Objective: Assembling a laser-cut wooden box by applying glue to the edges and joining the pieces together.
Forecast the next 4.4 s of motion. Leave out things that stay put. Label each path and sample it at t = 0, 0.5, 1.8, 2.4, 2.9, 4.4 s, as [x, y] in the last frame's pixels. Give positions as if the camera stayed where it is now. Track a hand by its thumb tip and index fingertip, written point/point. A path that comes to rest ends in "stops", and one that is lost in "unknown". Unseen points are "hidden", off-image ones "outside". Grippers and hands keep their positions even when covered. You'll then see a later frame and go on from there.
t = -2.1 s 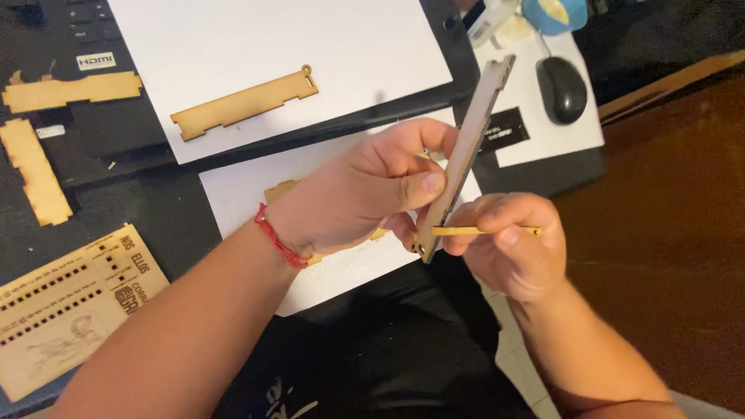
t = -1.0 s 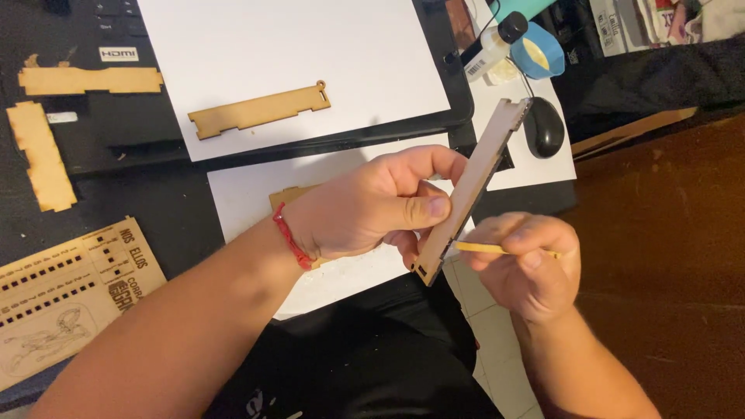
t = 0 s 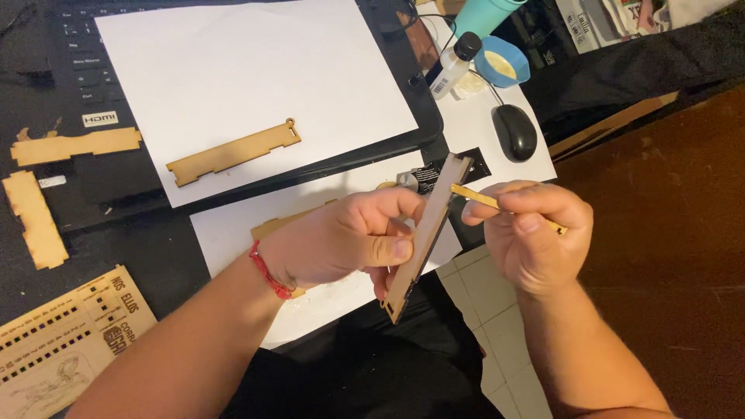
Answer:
thin wooden glue applicator stick: [503, 206] [484, 217] [484, 223] [492, 215] [516, 207] [526, 205]
left hand: [413, 250]/[429, 238] [413, 254]/[427, 238] [412, 255]/[422, 256] [412, 249]/[425, 239] [411, 246]/[391, 271] [413, 249]/[422, 242]
right hand: [520, 219]/[504, 200] [495, 228]/[481, 211] [500, 220]/[494, 237] [502, 222]/[505, 225] [516, 220]/[528, 211] [534, 218]/[539, 209]

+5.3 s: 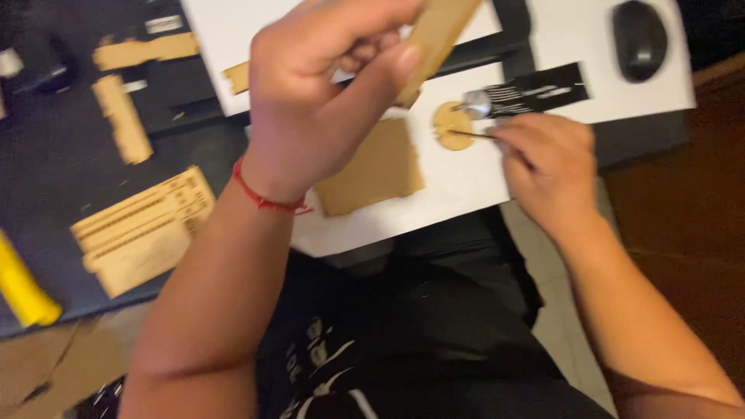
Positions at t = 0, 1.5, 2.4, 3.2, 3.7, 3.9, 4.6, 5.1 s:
long notched wooden strip with ring: [440, 37] [375, 129] [381, 130] [399, 121] [395, 128] [396, 132] [367, 137] [367, 137]
thin wooden glue applicator stick: [482, 136] [498, 140] stops
left hand: [411, 44]/[423, 39] [341, 121]/[326, 139] [338, 129]/[331, 141] [339, 133]/[351, 134] [342, 126]/[325, 128] [346, 127]/[325, 135] [182, 63]/[194, 53] [136, 124]/[88, 127]
right hand: [509, 140]/[492, 134] [339, 265]/[340, 186] [344, 264]/[343, 188] [347, 269]/[341, 184] [347, 268]/[342, 190] [347, 264]/[341, 188] [347, 254]/[339, 190] [347, 254]/[338, 193]

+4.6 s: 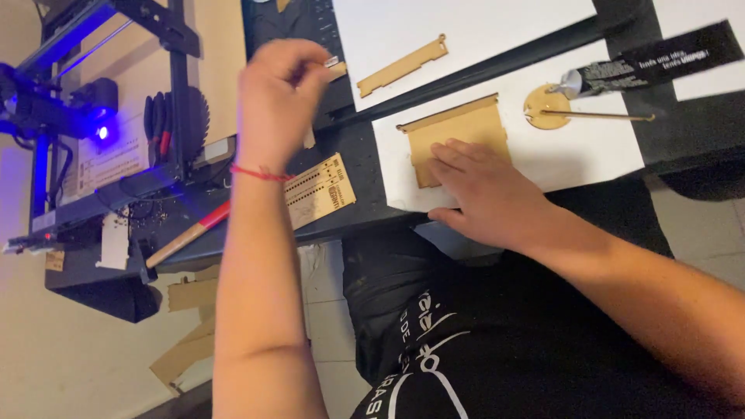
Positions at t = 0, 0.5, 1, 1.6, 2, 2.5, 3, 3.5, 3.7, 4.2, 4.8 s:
thin wooden glue applicator stick: [596, 114] [596, 114] [596, 114] [596, 114] [578, 110] [575, 114] [583, 109] [570, 106] [567, 106] [579, 114] [574, 111]
short notched wooden side piece: [310, 139] [300, 122] [286, 137] [488, 150] [503, 86] [518, 83] stops
left hand: [327, 74]/[333, 67] [307, 119]/[285, 122] [289, 153]/[285, 145] [471, 146]/[494, 138] [499, 121]/[516, 102] [546, 125]/[518, 116] stops
right hand: [433, 216]/[431, 164] [429, 210]/[429, 165] [435, 197]/[421, 167] [572, 151]/[570, 138] [593, 111]/[586, 106] [592, 112]/[585, 111] [599, 111]/[608, 129] [600, 112]/[595, 122] [595, 112]/[585, 118] [597, 111]/[576, 114] [598, 112]/[583, 112]

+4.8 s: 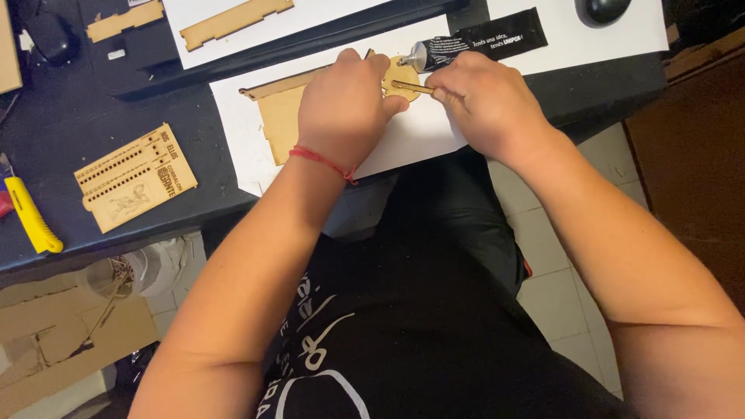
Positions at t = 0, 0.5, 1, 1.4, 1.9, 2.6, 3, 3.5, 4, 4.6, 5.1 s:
thin wooden glue applicator stick: [424, 88] [423, 94] [459, 77] [426, 119] [393, 140] [405, 137] [410, 124] [413, 141] [418, 136] [409, 151] [402, 149]
short notched wooden side piece: [370, 56] [371, 56] [361, 60] [355, 107] [343, 134] [352, 143] [353, 141] [347, 145] [357, 148] [355, 151] [355, 157]
left hand: [404, 101]/[376, 87] [405, 102]/[376, 86] [386, 92]/[375, 72] [347, 134]/[345, 84] [338, 157]/[352, 117] [352, 176]/[372, 130] [351, 173]/[372, 144] [342, 169]/[358, 179] [346, 176]/[372, 166] [345, 182]/[367, 174] [343, 187]/[368, 170]
right hand: [442, 91]/[431, 90] [446, 88]/[438, 104] [489, 79]/[470, 94] [452, 130]/[440, 133] [416, 152]/[407, 152] [427, 152]/[423, 145] [440, 138]/[428, 137] [439, 134]/[432, 137] [433, 147]/[434, 157] [428, 152]/[426, 165] [420, 151]/[420, 167]

